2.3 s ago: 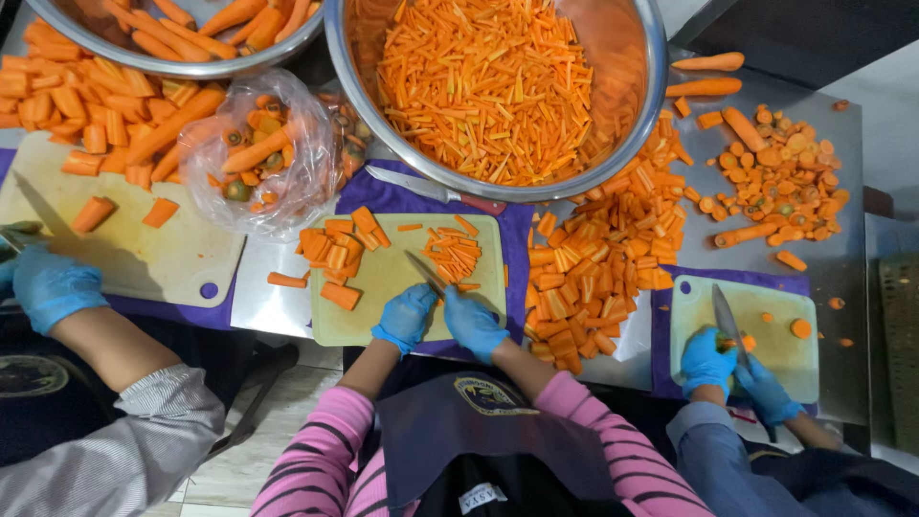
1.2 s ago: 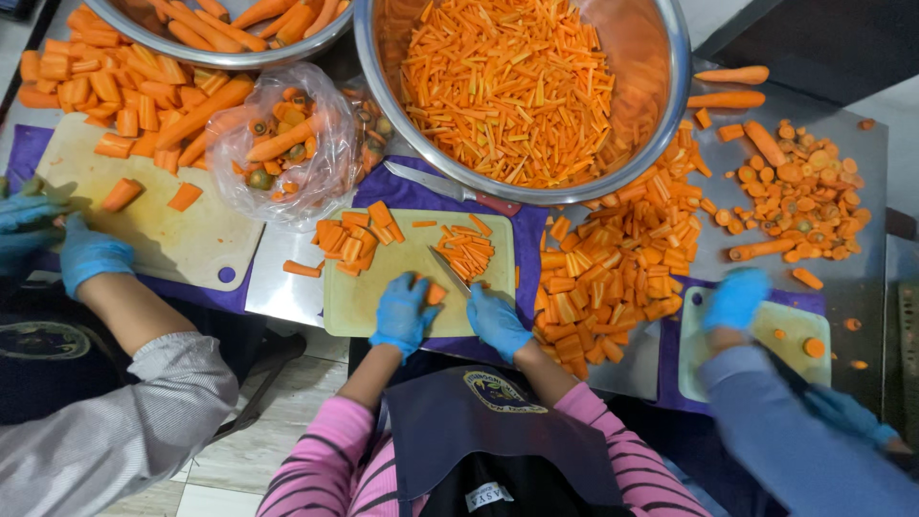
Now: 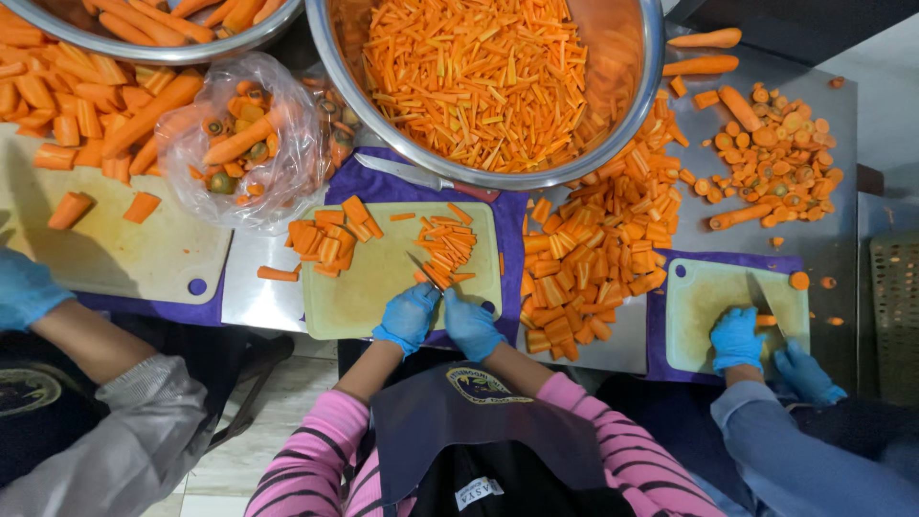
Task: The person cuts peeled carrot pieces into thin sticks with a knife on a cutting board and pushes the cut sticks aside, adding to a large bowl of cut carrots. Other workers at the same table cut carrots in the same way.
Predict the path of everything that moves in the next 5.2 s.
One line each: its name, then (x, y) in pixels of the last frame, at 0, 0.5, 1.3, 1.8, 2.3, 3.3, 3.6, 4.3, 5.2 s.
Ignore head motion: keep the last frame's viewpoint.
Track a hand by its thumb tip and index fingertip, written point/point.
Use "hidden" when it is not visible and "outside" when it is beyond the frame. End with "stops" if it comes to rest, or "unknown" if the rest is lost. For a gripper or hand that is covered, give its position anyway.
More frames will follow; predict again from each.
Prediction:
small kitchen knife: (435, 281) (428, 276) (440, 278) (428, 279) (452, 286) (434, 270) (463, 273) (455, 279) (482, 253)
left hand: (434, 304)/(441, 291) (434, 303)/(438, 296) (433, 293)/(436, 286) (433, 297)/(432, 290) (435, 302)/(437, 288) (441, 303)/(442, 289) (408, 295)/(415, 283) (439, 297)/(445, 277) (449, 278)/(457, 266)
right hand: (452, 305)/(451, 284) (449, 308)/(449, 297) (459, 301)/(461, 296) (447, 307)/(446, 294) (471, 314)/(472, 292) (451, 289)/(454, 283) (478, 296)/(483, 288) (474, 294)/(475, 289) (496, 274)/(501, 276)

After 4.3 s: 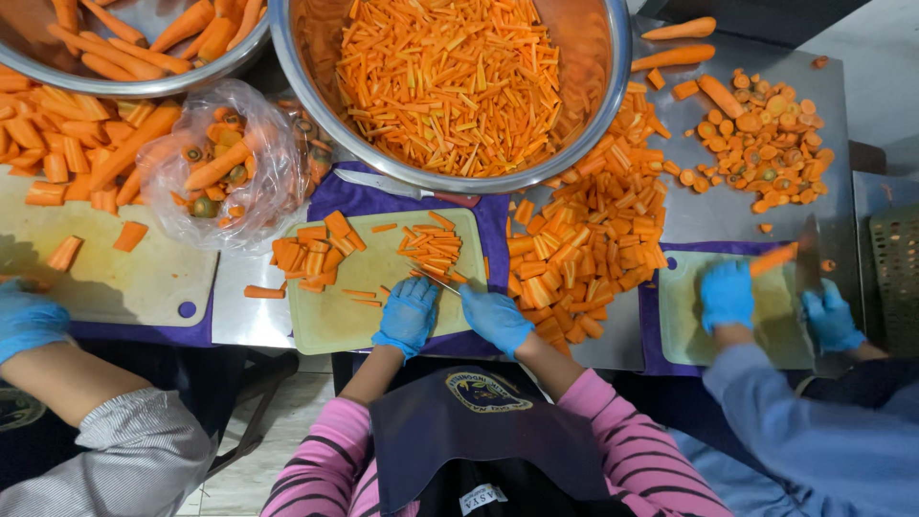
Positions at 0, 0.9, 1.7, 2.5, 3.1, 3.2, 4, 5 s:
small kitchen knife: (448, 286) (472, 258) (430, 280) (417, 303) (433, 280) (434, 282) (427, 287) (426, 293)
left hand: (433, 304)/(438, 284) (443, 285)/(449, 272) (418, 308)/(421, 298) (350, 282)/(341, 262) (418, 309)/(419, 295) (419, 315)/(420, 298) (430, 304)/(429, 294) (424, 306)/(428, 293)
right hand: (467, 300)/(469, 294) (486, 278)/(492, 280) (450, 299)/(452, 296) (436, 316)/(437, 306) (448, 301)/(452, 293) (447, 305)/(450, 295) (460, 317)/(432, 284) (448, 314)/(425, 281)

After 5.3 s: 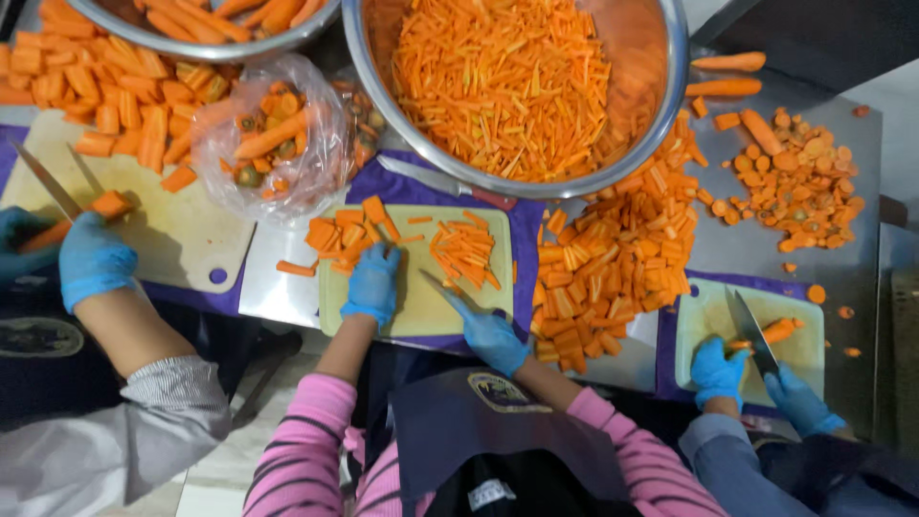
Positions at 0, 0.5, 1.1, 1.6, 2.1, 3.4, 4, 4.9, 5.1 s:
small kitchen knife: (449, 296) (439, 292) (442, 288) (441, 290) (433, 287) (452, 277) (445, 286) (437, 289) (433, 283)
flat carrot piece: (388, 251) (426, 293) (431, 296) hidden hidden hidden hidden hidden hidden
left hand: (397, 269)/(400, 253) (428, 305)/(421, 277) (425, 301)/(417, 283) (435, 308)/(438, 298) (434, 309)/(438, 301) (371, 228)/(376, 218) (431, 300)/(431, 292) stops
right hand: (471, 317)/(453, 286) (459, 323)/(447, 287) (467, 325)/(455, 290) (462, 318)/(456, 300) (449, 308)/(446, 299) (467, 296)/(470, 288) (466, 308)/(464, 302) (453, 309)/(451, 306) (450, 310)/(447, 300)

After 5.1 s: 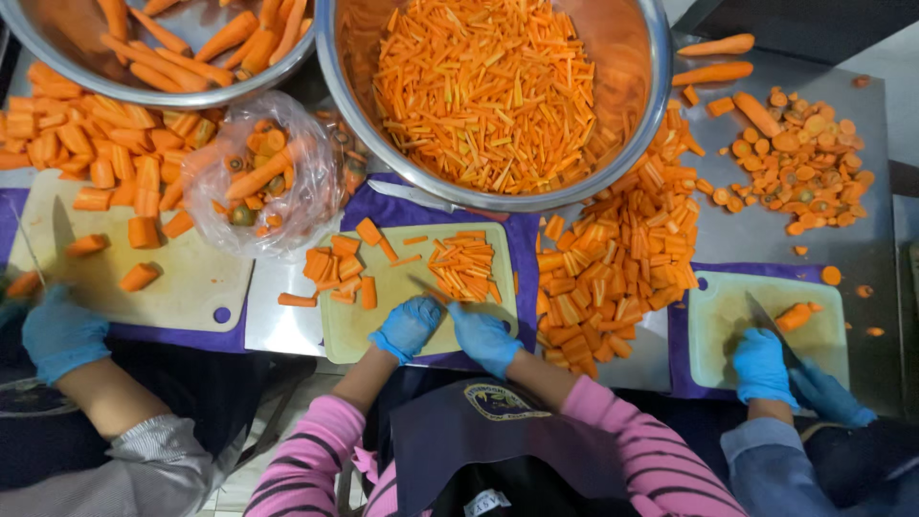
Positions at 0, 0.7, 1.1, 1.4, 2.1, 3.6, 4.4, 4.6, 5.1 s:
flat carrot piece: hidden hidden (350, 284) (350, 284) (350, 284) (350, 284) (350, 284) (350, 284) (442, 319)
left hand: (437, 317)/(437, 308) (405, 313)/(410, 298) (430, 305)/(426, 300) (435, 314)/(440, 300) (448, 314)/(444, 306) (450, 320)/(447, 311) (444, 321)/(444, 315) (402, 308)/(400, 293) (444, 322)/(444, 299)
right hand: (457, 321)/(454, 312) (453, 316)/(452, 307) (474, 313)/(475, 306) (471, 319)/(467, 310) (453, 302)/(458, 309) (471, 325)/(467, 316) (463, 325)/(456, 312) (464, 322)/(464, 318) (472, 305)/(472, 301)

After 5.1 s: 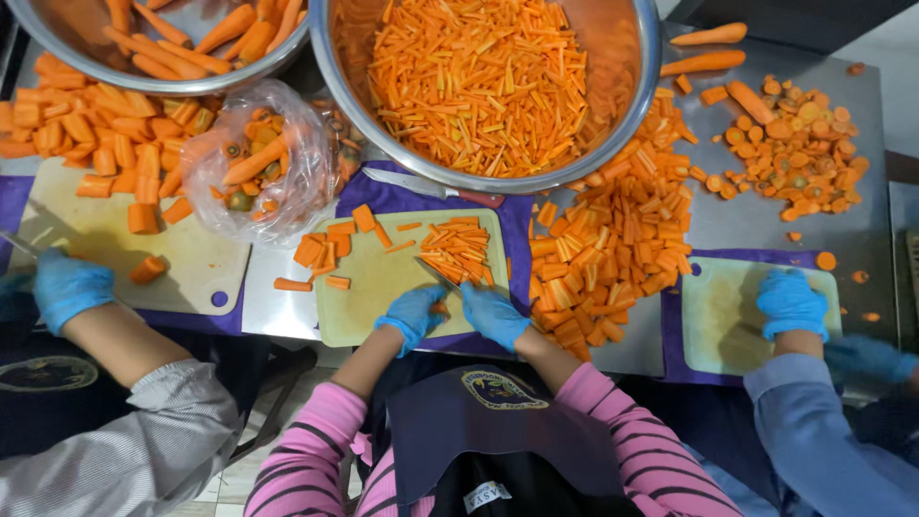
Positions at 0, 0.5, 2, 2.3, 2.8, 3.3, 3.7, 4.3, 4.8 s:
small kitchen knife: (445, 281) (447, 293) (442, 287) (448, 296) (446, 296) (427, 288) (432, 289) (434, 290) (447, 283)
flat carrot piece: (337, 283) (337, 283) (337, 283) (337, 283) (337, 283) (337, 283) (337, 283) (399, 293) (447, 300)
left hand: (440, 312)/(441, 289) (447, 311)/(446, 303) (427, 308)/(425, 282) (427, 306)/(425, 299) (433, 307)/(427, 300) (434, 314)/(436, 304) (437, 308)/(436, 296) (360, 307)/(353, 282) (442, 298)/(446, 288)
right hand: (468, 295)/(468, 291) (470, 322)/(469, 312) (463, 304)/(464, 298) (468, 316)/(469, 310) (472, 314)/(466, 311) (455, 310)/(452, 305) (453, 307)/(452, 303) (456, 313)/(458, 308) (465, 299)/(468, 296)

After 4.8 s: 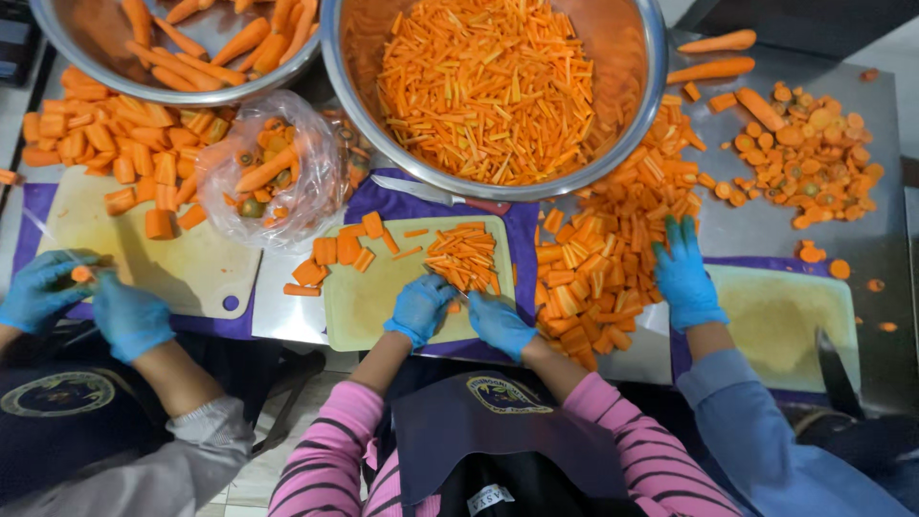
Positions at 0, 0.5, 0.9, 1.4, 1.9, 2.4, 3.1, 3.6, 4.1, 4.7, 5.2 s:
small kitchen knife: (454, 289) (453, 295) (441, 292) (444, 294) (455, 296) (453, 289) (451, 298) (439, 298) (433, 298) (455, 293) (439, 300)
flat carrot piece: (363, 260) (363, 260) (363, 260) (363, 260) (392, 270) (421, 280) hidden hidden hidden hidden hidden
flat carrot piece: (373, 224) (373, 224) (373, 224) (373, 224) (373, 224) (373, 224) (373, 224) (373, 224) (373, 224) (409, 274) (435, 312)
left hand: (449, 304)/(453, 294) (440, 308)/(442, 301) (445, 310)/(444, 299) (444, 312)/(451, 298) (374, 268)/(366, 252) (423, 302)/(424, 285) (438, 316)/(440, 306) (440, 319)/(443, 306) (439, 319)/(442, 309) (379, 229)/(378, 211) (422, 318)/(427, 303)
right hand: (472, 304)/(475, 302) (473, 315)/(475, 309) (466, 314)/(463, 306) (462, 313)/(459, 304) (477, 318)/(476, 312) (473, 307)/(474, 303) (475, 324)/(473, 319) (459, 314)/(452, 298) (457, 319)/(454, 306) (472, 312)/(475, 308) (466, 323)/(465, 317)

